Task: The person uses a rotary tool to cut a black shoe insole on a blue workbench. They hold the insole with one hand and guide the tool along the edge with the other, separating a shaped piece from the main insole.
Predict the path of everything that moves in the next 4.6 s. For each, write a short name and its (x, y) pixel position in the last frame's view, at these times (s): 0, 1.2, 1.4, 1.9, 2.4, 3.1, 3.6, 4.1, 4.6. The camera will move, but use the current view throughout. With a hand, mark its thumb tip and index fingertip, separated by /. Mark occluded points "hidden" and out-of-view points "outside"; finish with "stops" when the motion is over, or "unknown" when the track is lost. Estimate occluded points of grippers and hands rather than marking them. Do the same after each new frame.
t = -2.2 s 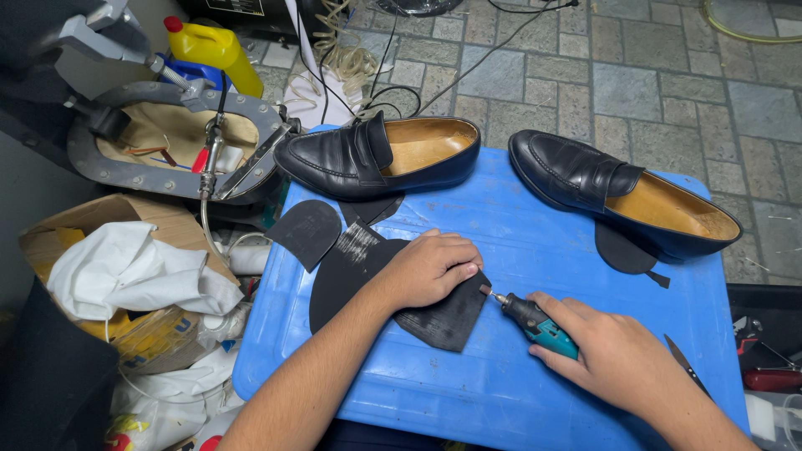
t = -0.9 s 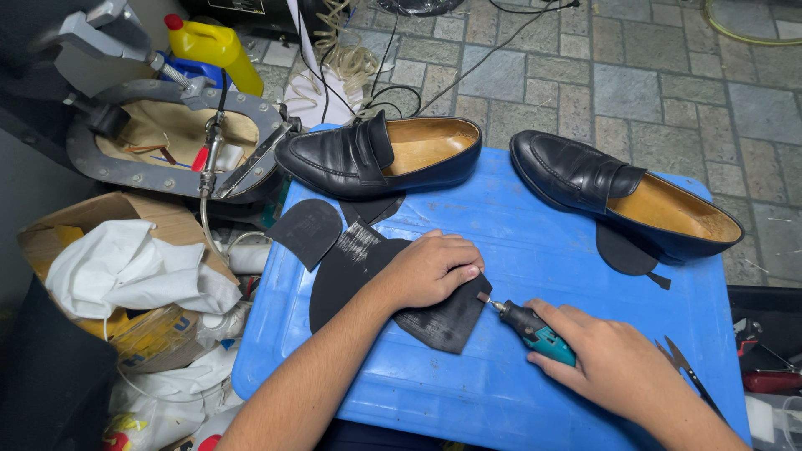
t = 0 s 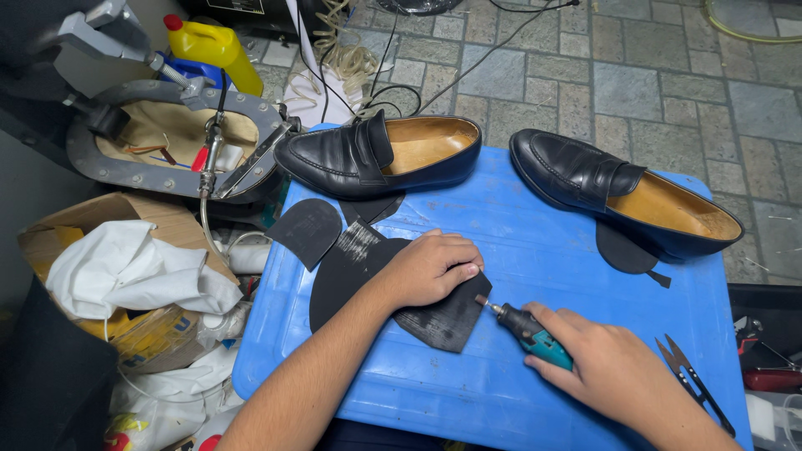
teal and black rotary tool: (534, 336) (541, 313) (540, 310) (535, 321) (537, 318) (536, 323) (534, 328) (531, 338) (534, 326)
right hand: (526, 362)/(525, 299) (534, 339)/(531, 280) (533, 336)/(530, 276) (528, 346)/(524, 288) (531, 346)/(524, 288) (531, 351)/(524, 293) (530, 358)/(523, 298) (527, 363)/(519, 304) (527, 358)/(521, 297)

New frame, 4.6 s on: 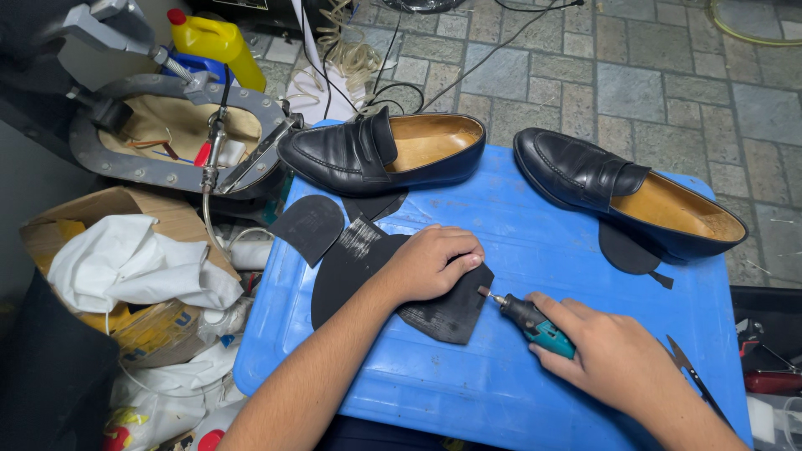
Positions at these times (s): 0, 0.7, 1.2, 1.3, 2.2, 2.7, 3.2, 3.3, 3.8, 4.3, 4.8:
teal and black rotary tool: (536, 324) (536, 336) (529, 347) (534, 336) (529, 347) (527, 351) (528, 343) (525, 354) (521, 359) (532, 348) (529, 350)
right hand: (529, 356)/(524, 296) (530, 364)/(522, 304) (527, 372)/(518, 313) (528, 368)/(520, 306) (528, 370)/(519, 310) (530, 375)/(518, 314) (531, 375)/(521, 315) (529, 381)/(516, 321) (526, 389)/(512, 326) (529, 378)/(524, 317) (530, 382)/(524, 320)

